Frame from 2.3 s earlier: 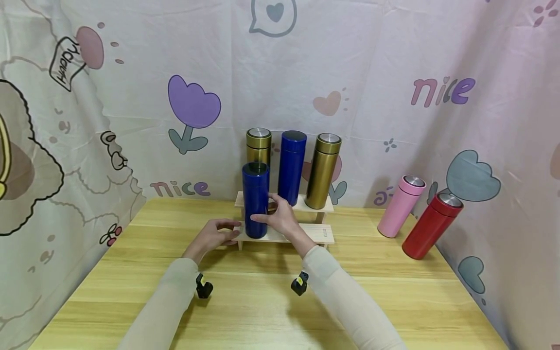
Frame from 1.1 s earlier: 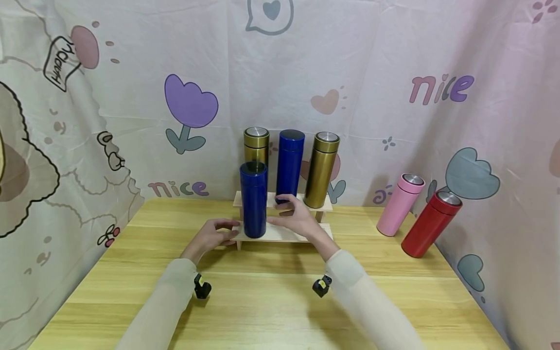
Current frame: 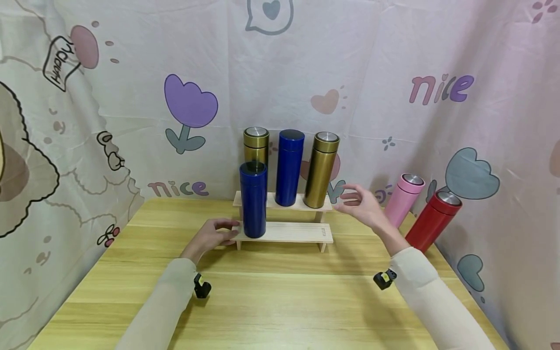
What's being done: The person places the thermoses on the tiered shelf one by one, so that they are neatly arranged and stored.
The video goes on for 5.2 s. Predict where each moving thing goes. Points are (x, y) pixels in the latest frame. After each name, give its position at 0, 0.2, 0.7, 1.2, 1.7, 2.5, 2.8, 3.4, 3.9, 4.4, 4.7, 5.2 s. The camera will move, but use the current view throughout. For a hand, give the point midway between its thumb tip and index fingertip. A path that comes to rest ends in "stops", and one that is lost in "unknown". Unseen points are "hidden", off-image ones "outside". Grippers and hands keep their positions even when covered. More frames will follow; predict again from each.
pink thermos: (400, 204) (400, 204) (400, 204) (400, 204) (400, 204) (398, 205) (399, 206) (399, 205) (393, 202) (378, 204) (372, 207) (364, 210)
right hand: (335, 196) (346, 191) (382, 175) (403, 171) (408, 176) (405, 198) (401, 205) (401, 209) (391, 207) (374, 204) (367, 207) (361, 211)

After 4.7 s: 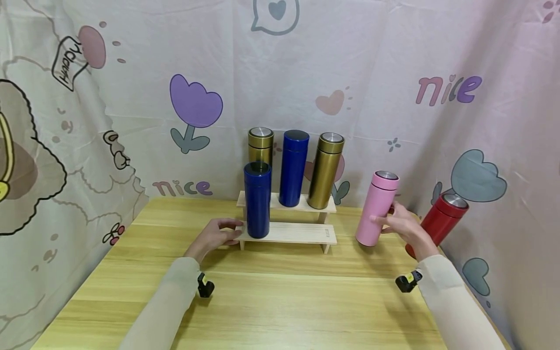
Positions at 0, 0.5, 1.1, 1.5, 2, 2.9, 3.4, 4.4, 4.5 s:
pink thermos: (376, 209) (369, 211) (358, 208) (346, 205) (332, 203) (312, 201) (304, 201) (295, 201) (294, 201)
right hand: (371, 209) (366, 212) (353, 209) (341, 207) (327, 205) (305, 204) (297, 205) (289, 207) (288, 207)

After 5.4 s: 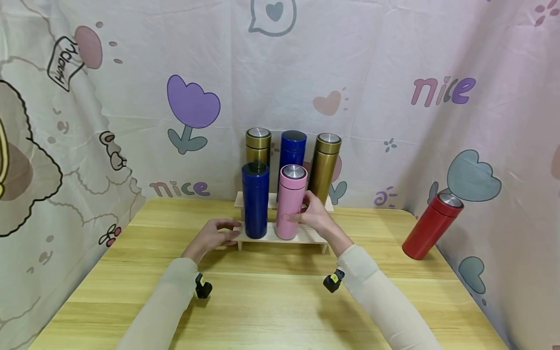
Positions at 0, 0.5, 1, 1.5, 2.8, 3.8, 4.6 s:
right hand: (285, 208) (284, 209) (284, 208) (284, 208) (394, 189) (453, 210) (430, 228)

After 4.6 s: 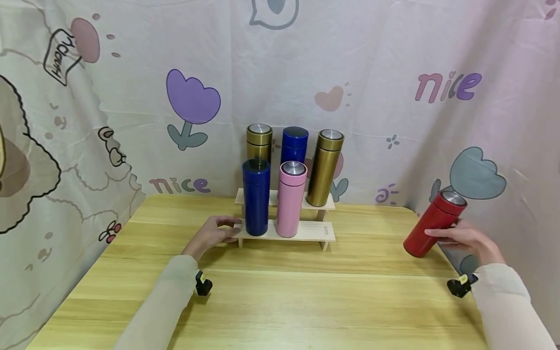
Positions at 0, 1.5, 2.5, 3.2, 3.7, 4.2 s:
red thermos: (435, 224) (412, 220) (376, 211) (351, 203) (337, 202) (330, 203)
right hand: (432, 227) (408, 220) (371, 212) (345, 204) (331, 203) (324, 204)

